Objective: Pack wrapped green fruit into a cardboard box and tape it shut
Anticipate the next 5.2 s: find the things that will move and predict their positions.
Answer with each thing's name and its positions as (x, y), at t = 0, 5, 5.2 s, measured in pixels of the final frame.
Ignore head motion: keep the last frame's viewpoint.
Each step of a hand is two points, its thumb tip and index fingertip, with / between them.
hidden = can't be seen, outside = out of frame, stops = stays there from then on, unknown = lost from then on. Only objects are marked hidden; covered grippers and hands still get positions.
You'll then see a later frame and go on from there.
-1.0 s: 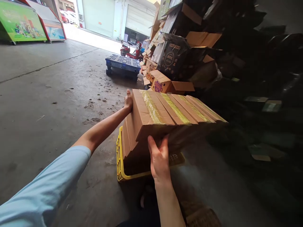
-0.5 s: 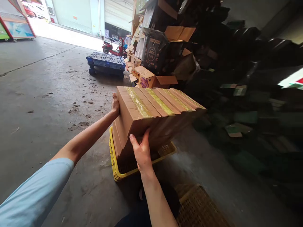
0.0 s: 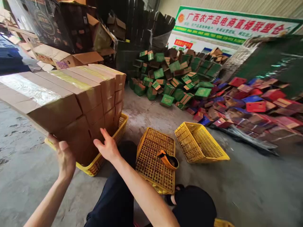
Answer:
right hand: (91, 141)/(98, 127) (173, 180)/(167, 177) (165, 180)/(160, 179)

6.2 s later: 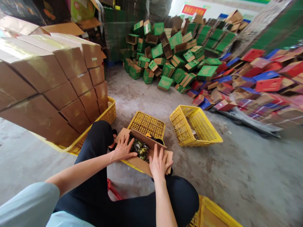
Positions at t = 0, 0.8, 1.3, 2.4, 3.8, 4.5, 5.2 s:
left hand: (135, 154)/(133, 139) (136, 158)/(133, 140) (135, 160)/(134, 141) (132, 145)/(136, 140) unknown
right hand: (152, 157)/(156, 145) (152, 152)/(157, 143) (151, 153)/(157, 143) (155, 159)/(151, 159) (144, 152)/(147, 149) (146, 153)/(148, 151) (153, 153)/(154, 148)

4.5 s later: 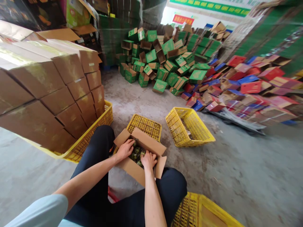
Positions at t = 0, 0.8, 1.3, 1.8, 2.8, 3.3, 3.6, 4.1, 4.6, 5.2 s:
plastic-wrapped green fruit: hidden (147, 154) (145, 154) (145, 154) (144, 155) (142, 162) (148, 158) (147, 158) (145, 159) (143, 159)
left hand: (132, 146)/(136, 142) (131, 149)/(134, 140) (127, 150)/(134, 140) (127, 145)/(133, 140) (132, 154)/(134, 148) (131, 152)/(134, 147) (131, 153)/(134, 150) (134, 152)/(134, 152) (134, 155)/(134, 154) (137, 158)/(135, 160)
right hand: (144, 155)/(146, 153) (151, 155)/(151, 150) (141, 152)/(139, 149) (139, 149)/(136, 151) (142, 162)/(140, 161) (148, 161)/(145, 159) (155, 156)/(152, 154) (151, 155)/(148, 153) (150, 158)/(147, 157) (144, 162)/(145, 153)

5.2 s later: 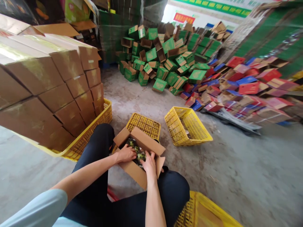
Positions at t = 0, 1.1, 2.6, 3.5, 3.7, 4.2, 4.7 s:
plastic-wrapped green fruit: (142, 157) (155, 157) (158, 158) (146, 159) (145, 158) (143, 158) (141, 157)
left hand: (136, 157)/(134, 158) (139, 151)/(142, 150) (152, 156)/(145, 164) (131, 155)/(133, 156) (130, 159)/(132, 157) (144, 151)/(144, 153) (128, 148)/(130, 149)
right hand: (142, 160)/(144, 151) (158, 157)/(158, 153) (157, 157)/(156, 152) (147, 158)/(144, 161) (145, 159)/(142, 160) (142, 158)/(141, 154) (141, 159)/(140, 155)

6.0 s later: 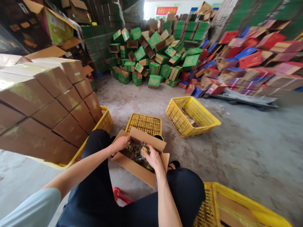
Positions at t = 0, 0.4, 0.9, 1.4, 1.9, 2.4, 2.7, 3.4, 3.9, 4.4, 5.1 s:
open cardboard box of fruit: (141, 156) (141, 156) (141, 156) (141, 156) (139, 158) (141, 154) (140, 149) stops
plastic-wrapped green fruit: (144, 150) (138, 155) (143, 154) (144, 154) (145, 157) (145, 157) (145, 153) (144, 150) (139, 148) (146, 148) (142, 149)
plastic-wrapped green fruit: hidden hidden hidden hidden hidden hidden hidden (127, 141) (127, 141) (133, 145) (132, 143)
left hand: (128, 142)/(129, 141) (126, 141)/(128, 137) (129, 153)/(131, 151) (137, 151)/(137, 150) (133, 149)/(134, 144) (136, 154)/(138, 149) (137, 154)/(143, 147) (145, 150)/(144, 150) (138, 144)/(136, 144) (136, 146)/(136, 142) (133, 147)/(133, 136)
right hand: (143, 150)/(145, 145) (141, 150)/(138, 148) (148, 155)/(147, 152) (147, 157)/(146, 154) (150, 155)/(148, 149) (156, 145)/(153, 143) (151, 154)/(146, 149) (155, 145)/(152, 144) (140, 156)/(142, 150) (153, 143)/(149, 147) (146, 150)/(146, 146)

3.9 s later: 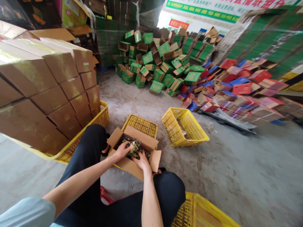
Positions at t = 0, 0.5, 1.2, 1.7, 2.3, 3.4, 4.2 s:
plastic-wrapped green fruit: (135, 150) (142, 152) (137, 152) (137, 151) (138, 150) (136, 146) (137, 149)
plastic-wrapped green fruit: (125, 141) (130, 146) (128, 144) (126, 141) (122, 140) stops
left hand: (134, 146)/(132, 146) (133, 148)/(132, 143) (129, 148)/(130, 137) (129, 151)/(130, 151) (135, 154)/(140, 144) (134, 150)/(138, 141) (136, 143)/(134, 148)
right hand: (134, 158)/(136, 152) (149, 147)/(143, 150) (140, 153)/(140, 149) (142, 155)/(140, 151) (145, 156)/(147, 150) (147, 150)/(147, 145) (147, 150)/(148, 151)

